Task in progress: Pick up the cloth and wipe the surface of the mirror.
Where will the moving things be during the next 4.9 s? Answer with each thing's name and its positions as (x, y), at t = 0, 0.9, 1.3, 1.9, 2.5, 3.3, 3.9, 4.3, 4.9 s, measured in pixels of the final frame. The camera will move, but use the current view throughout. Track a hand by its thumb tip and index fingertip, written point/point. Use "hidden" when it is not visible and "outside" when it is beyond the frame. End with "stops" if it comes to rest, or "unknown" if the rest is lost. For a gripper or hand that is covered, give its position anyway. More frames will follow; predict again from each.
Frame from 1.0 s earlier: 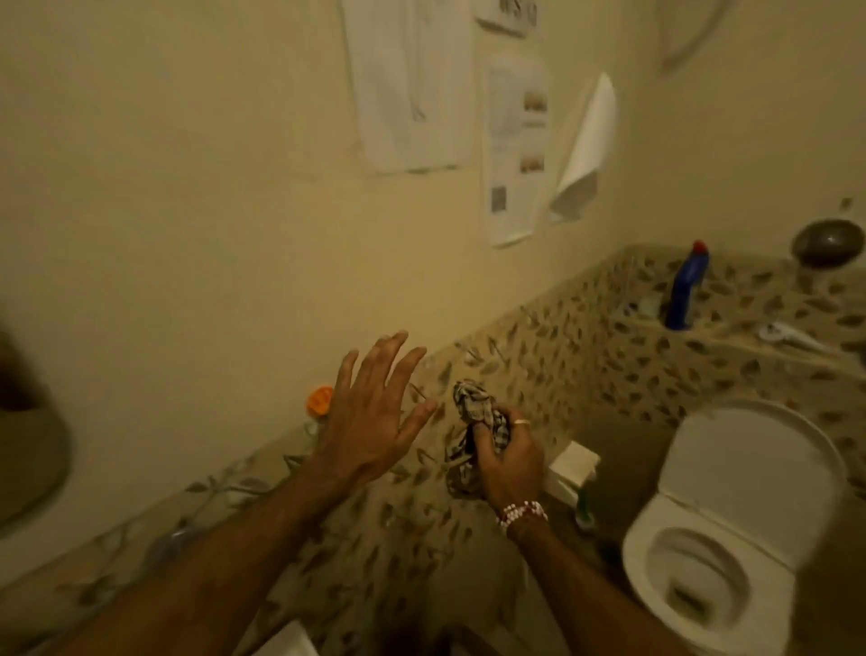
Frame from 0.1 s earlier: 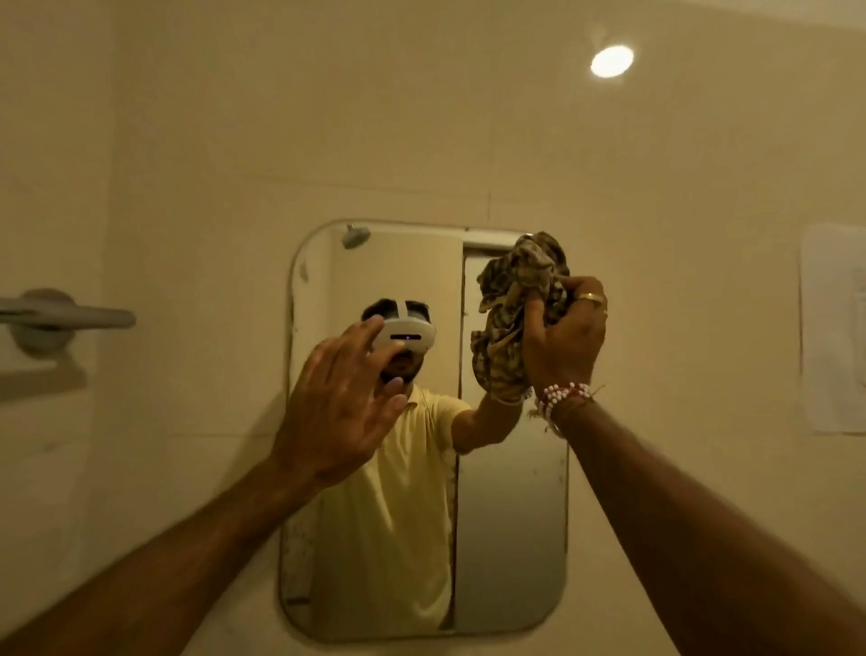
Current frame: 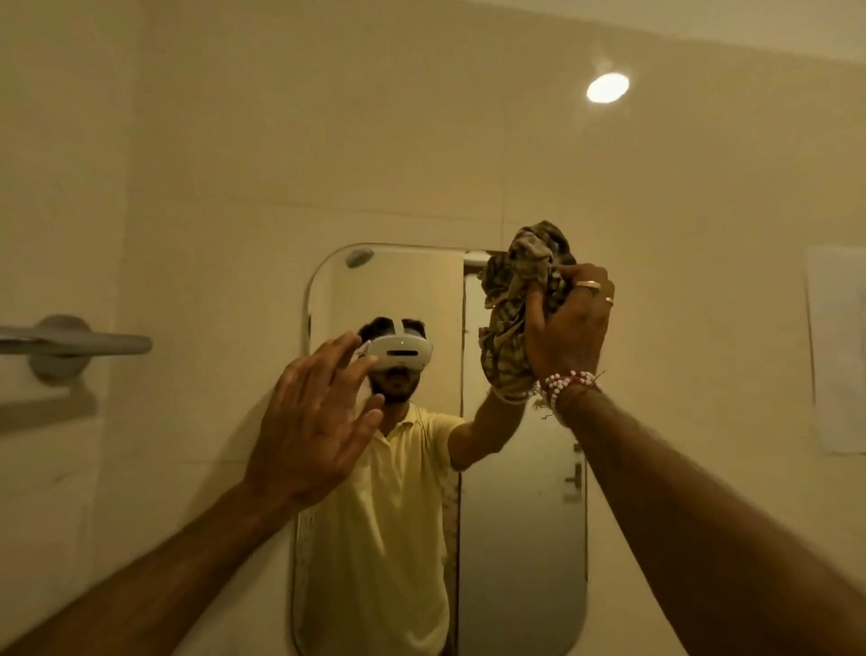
checkered cloth: (532, 271) (453, 250) (317, 296) (499, 310) (458, 287) (455, 395) (503, 369) (334, 412) (508, 469)
left hand: (377, 410)/(367, 359) (307, 389)/(309, 355) (295, 409)/(280, 376) (301, 410)/(292, 379) (303, 419)/(293, 381) (300, 420)/(293, 374) (289, 418)/(297, 377) (269, 423)/(286, 392) (294, 459)/(300, 410)
right hand: (538, 286)/(557, 280) (416, 261)/(441, 226) (300, 327)/(291, 284) (489, 329)/(491, 283) (423, 308)/(443, 261) (442, 417)/(443, 365) (474, 390)/(500, 342) (307, 455)/(316, 396) (503, 500)/(506, 441)

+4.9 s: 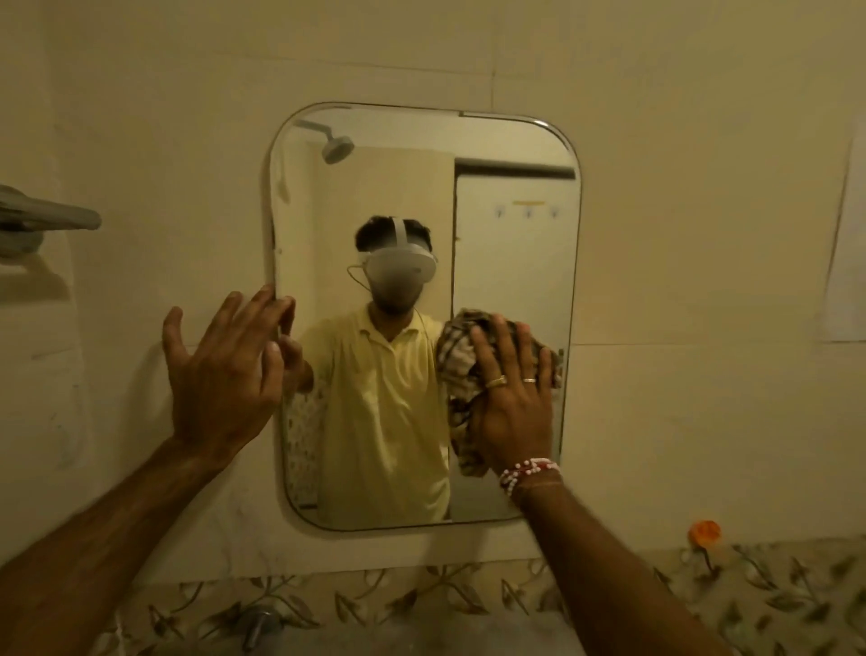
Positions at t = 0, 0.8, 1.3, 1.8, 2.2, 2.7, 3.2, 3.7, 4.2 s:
checkered cloth: (491, 354) (350, 346) (405, 444) (548, 425) (400, 417) (360, 486) (510, 467) (529, 458) (765, 543)
left hand: (270, 341)/(274, 293) (271, 397)/(251, 342) (307, 424)/(290, 371) (314, 437)/(294, 382) (272, 445)/(256, 389) (298, 459)/(283, 406) (399, 462)/(383, 408) (458, 459)/(444, 403) (725, 535)/(712, 461)
right hand: (485, 384)/(489, 326) (305, 378)/(329, 325) (377, 485)/(377, 423) (535, 451)/(555, 391) (355, 447)/(371, 386) (329, 522)/(322, 467) (482, 491)/(486, 438) (528, 474)/(521, 425) (783, 584)/(779, 507)

